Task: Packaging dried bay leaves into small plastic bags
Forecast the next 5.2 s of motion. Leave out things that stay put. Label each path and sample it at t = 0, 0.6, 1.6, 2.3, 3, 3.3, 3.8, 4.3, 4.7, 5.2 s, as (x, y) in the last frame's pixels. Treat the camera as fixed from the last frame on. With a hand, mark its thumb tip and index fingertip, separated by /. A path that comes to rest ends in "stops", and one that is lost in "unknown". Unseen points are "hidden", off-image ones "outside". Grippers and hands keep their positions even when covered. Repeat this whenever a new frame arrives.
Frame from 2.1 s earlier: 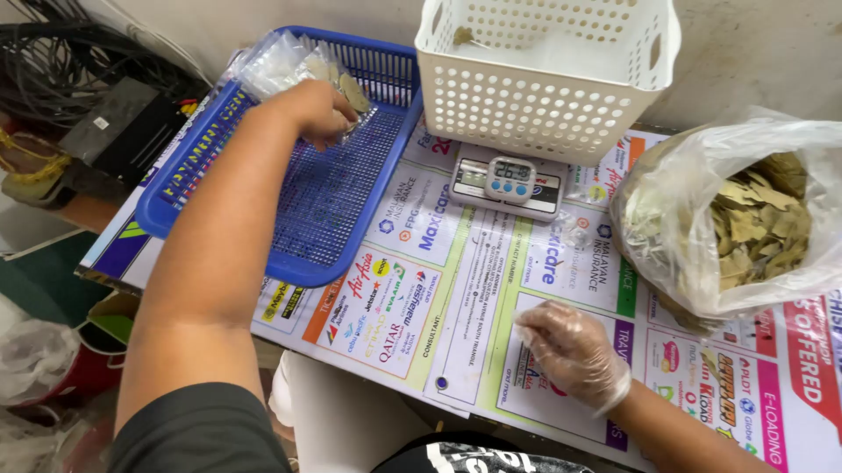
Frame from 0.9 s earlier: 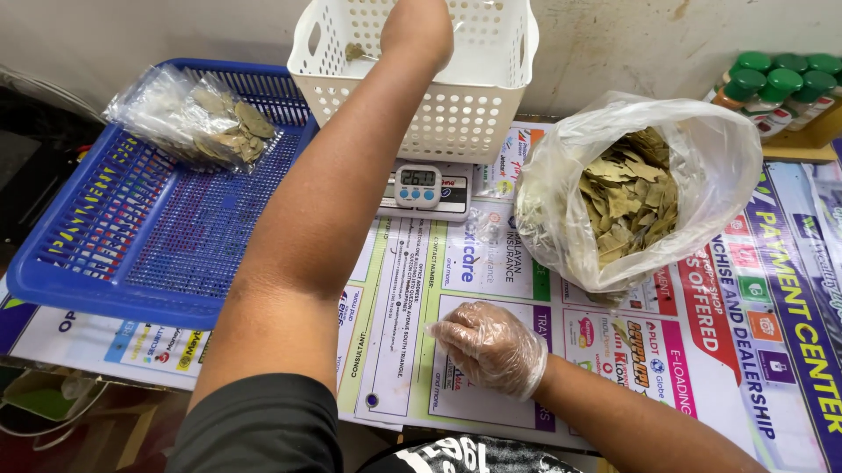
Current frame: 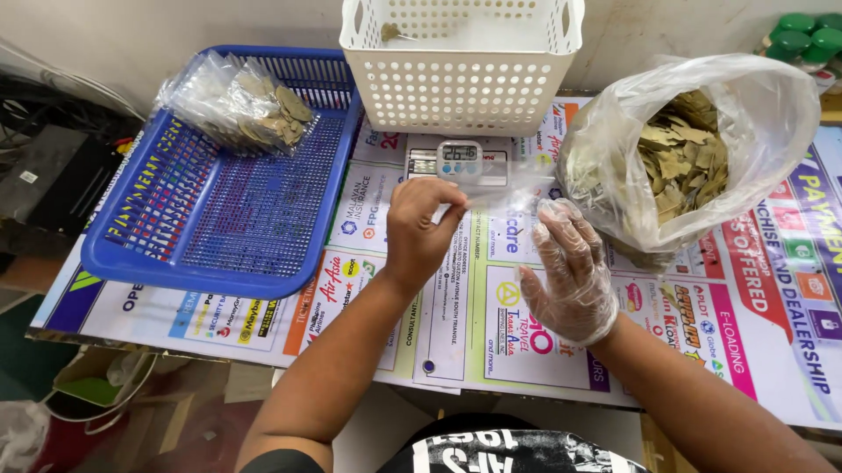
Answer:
small clear plastic bag: (507, 194) (512, 202) (497, 220) (496, 223) (502, 239) (498, 248) (505, 243) (501, 236) stops
left hand: (467, 200)/(465, 206) (472, 209)/(470, 213) (488, 245)/(465, 153) (491, 251)/(481, 167) (486, 314)/(515, 208) (488, 299)/(517, 213) (484, 293)/(512, 206) (492, 284)/(504, 195) (492, 287)/(505, 199) (495, 284)/(500, 190)
right hand: (522, 266)/(530, 226) (533, 254)/(528, 227) (519, 278)/(494, 242) (502, 291)/(487, 250) (499, 281)/(504, 278) (506, 282)/(505, 280) (523, 284)/(519, 274) (690, 128)/(697, 103) (664, 98)/(694, 73) (742, 155)/(734, 123)

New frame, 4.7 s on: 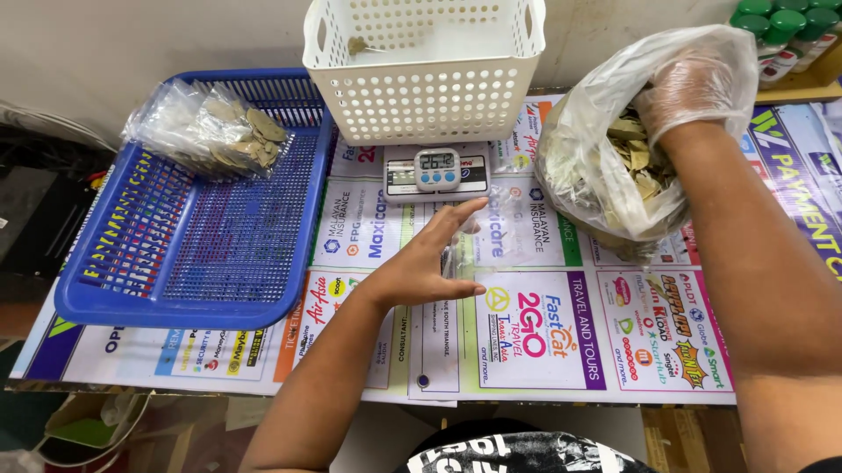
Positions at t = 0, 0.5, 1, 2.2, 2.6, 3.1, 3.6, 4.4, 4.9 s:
small clear plastic bag: (484, 243) (485, 237) (484, 226) (482, 218) (484, 219) (485, 219) (473, 211) (452, 197) (461, 205)
bunch of dried bay leaves: hidden (686, 118) (615, 151) (543, 196) (510, 202) (489, 212) (471, 221) (450, 207) (459, 216)
left hand: (483, 291)/(488, 201) (485, 288)/(482, 192) (486, 272)/(464, 180) (484, 263)/(455, 176) (477, 254)/(460, 173) (488, 264)/(463, 172) (482, 253)/(443, 168) (467, 236)/(424, 158) (477, 246)/(438, 169)
right hand: (639, 85)/(666, 57) (720, 136)/(709, 104) (624, 167)/(622, 140) (574, 211)/(558, 204) (533, 211)/(523, 200) (515, 190)/(510, 161) (537, 179)/(534, 156) (532, 231)/(535, 236) (505, 203)/(502, 147)

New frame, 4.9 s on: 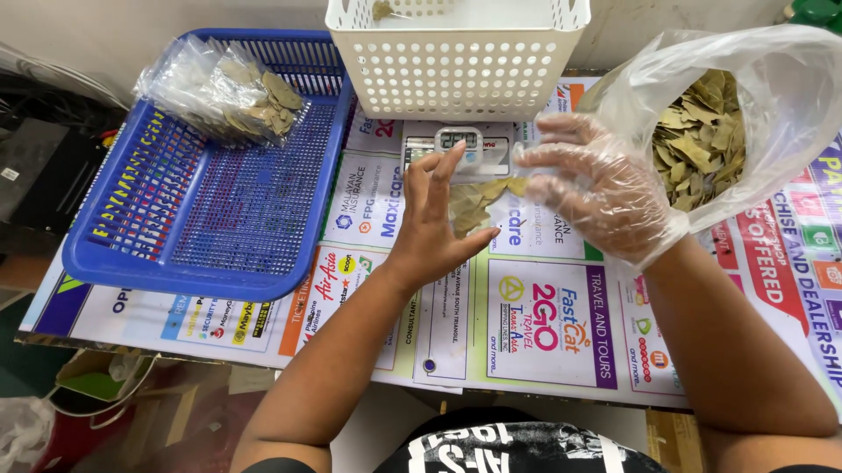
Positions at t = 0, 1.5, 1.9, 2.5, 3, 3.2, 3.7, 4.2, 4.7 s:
small clear plastic bag: (482, 189) (499, 186) (513, 212) (517, 221) (515, 214) (509, 217) (520, 213) (512, 219) (510, 209)
bunch of dried bay leaves: (479, 201) (486, 194) (505, 221) (505, 229) (505, 222) (500, 225) (514, 217) (498, 222) (488, 216)
single dried bay leaf: hidden (582, 162) (527, 175) hidden hidden hidden hidden hidden hidden
left hand: (494, 234)/(462, 149) (459, 188)/(469, 167) (483, 213)/(503, 189) (489, 211)/(509, 198) (478, 203)/(497, 192) (485, 202)/(509, 185) (480, 215)/(506, 199) (484, 223)/(510, 216) (476, 214)/(503, 200)
right hand: (532, 191)/(533, 130) (607, 167)/(588, 158) (551, 179)/(562, 169) (505, 200)/(513, 195) (529, 203)/(523, 197) (535, 236)/(537, 232) (561, 173)/(562, 174) (534, 190)/(537, 192) (698, 107)/(695, 93)

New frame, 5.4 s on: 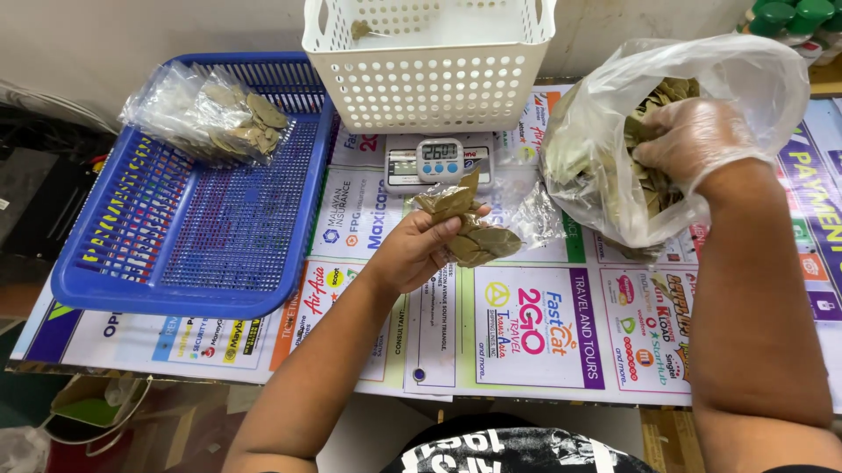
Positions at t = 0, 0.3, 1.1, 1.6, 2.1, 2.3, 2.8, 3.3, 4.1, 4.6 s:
small clear plastic bag: (487, 221) (487, 221) (487, 217) (486, 215) (486, 211) (484, 208) (483, 206) (479, 214) (467, 204) (465, 204)
small bunch of dried bay leaves: (647, 131) (675, 133) (707, 101) (545, 161) (541, 178) (545, 163) (561, 163) (507, 211) hidden hidden
small bunch of dried bay leaves: hidden hidden hidden hidden hidden hidden hidden hidden (656, 123) (710, 92)
left hand: (459, 224)/(485, 209) (459, 225)/(484, 210) (458, 222)/(484, 206) (458, 226)/(486, 207) (456, 223)/(484, 205) (453, 221)/(482, 202) (450, 223)/(479, 201) (457, 229)/(488, 213) (445, 217)/(473, 194) (444, 217)/(473, 197)
right hand: (636, 157)/(638, 127) (665, 148)/(676, 127) (688, 120)/(695, 94) (534, 192)/(534, 158) (522, 204)/(518, 191) (545, 185)/(518, 185) (558, 187)/(528, 186) (528, 226)/(510, 223) (666, 115)/(646, 105) (713, 107)/(713, 84)

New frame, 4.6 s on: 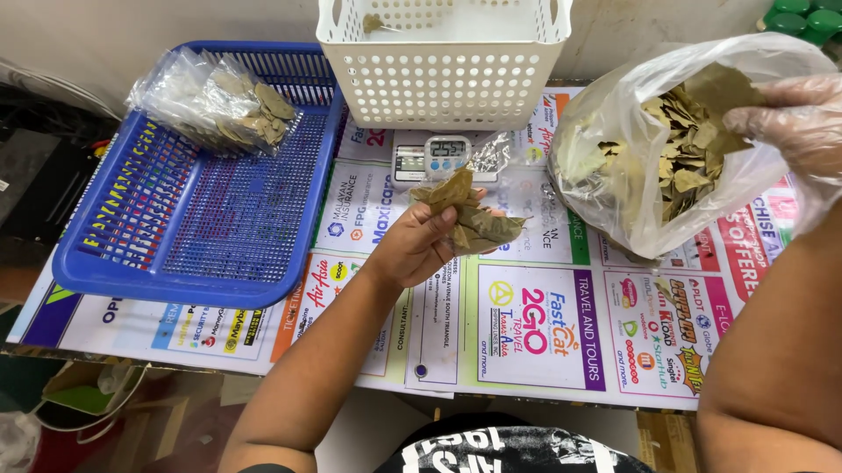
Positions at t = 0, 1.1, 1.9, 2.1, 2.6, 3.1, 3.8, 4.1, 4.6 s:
small clear plastic bag: (474, 202) (497, 221) (502, 217) (502, 214) (494, 216) (494, 217) (497, 223) (495, 226) (484, 224)
bunch of dried bay leaves: (468, 214) (484, 229) (482, 227) (483, 225) (484, 223) (487, 223) (488, 228) (487, 230) (479, 227)
small bunch of dried bay leaves: (721, 100) (534, 191) (525, 187) (532, 181) (510, 207) hidden hidden hidden hidden
left hand: (453, 215)/(482, 196) (474, 230)/(500, 220) (470, 226)/(499, 219) (466, 224)/(495, 211) (471, 221)/(493, 209) (471, 221)/(493, 206) (475, 225)/(499, 217) (476, 230)/(499, 213) (477, 223)/(497, 208)
right hand: (723, 115)/(724, 92) (543, 193)/(548, 181) (552, 197)/(567, 204) (565, 193)/(582, 199) (529, 196)/(530, 186) (527, 193)/(532, 180) (530, 199)/(531, 200) (506, 200)/(511, 201) (527, 244)/(530, 240)

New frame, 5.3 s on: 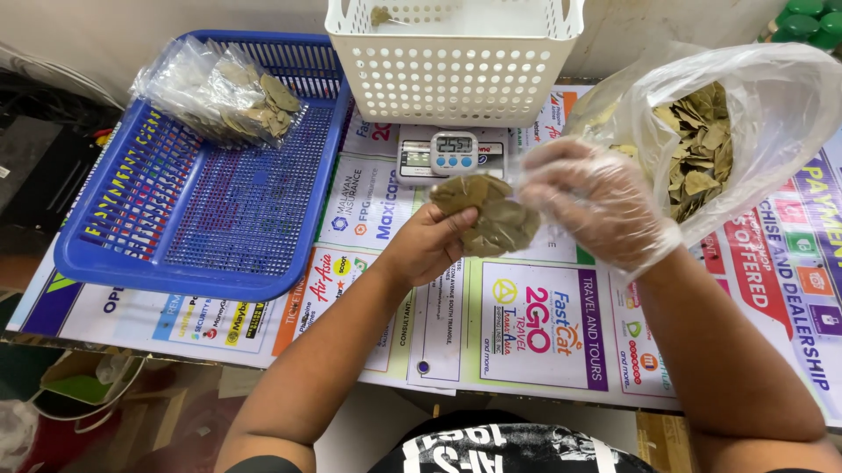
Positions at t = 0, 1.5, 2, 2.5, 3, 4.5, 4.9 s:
small clear plastic bag: (489, 210) (497, 181) (490, 196) (234, 88) (230, 97) (262, 88) (262, 88)
large plastic bag of bay leaves: (697, 145) (697, 145) (697, 145) (697, 145) (697, 145) (697, 145) (718, 140)
bunch of dried bay leaves: (485, 215) (495, 194) (491, 213) (252, 88) (262, 103) (287, 98) (287, 98)
left hand: (477, 208)/(497, 195) (478, 210)/(472, 190) (450, 199)/(463, 178) (224, 96)/(233, 72) (261, 123)/(270, 96) (504, 125)/(455, 157) (613, 124)/(601, 116)
right hand: (518, 193)/(519, 186) (540, 184)/(524, 111) (577, 190)/(545, 113) (652, 197)/(605, 136) (502, 285)/(485, 263) (695, 210)/(679, 184) (568, 251)/(574, 217)

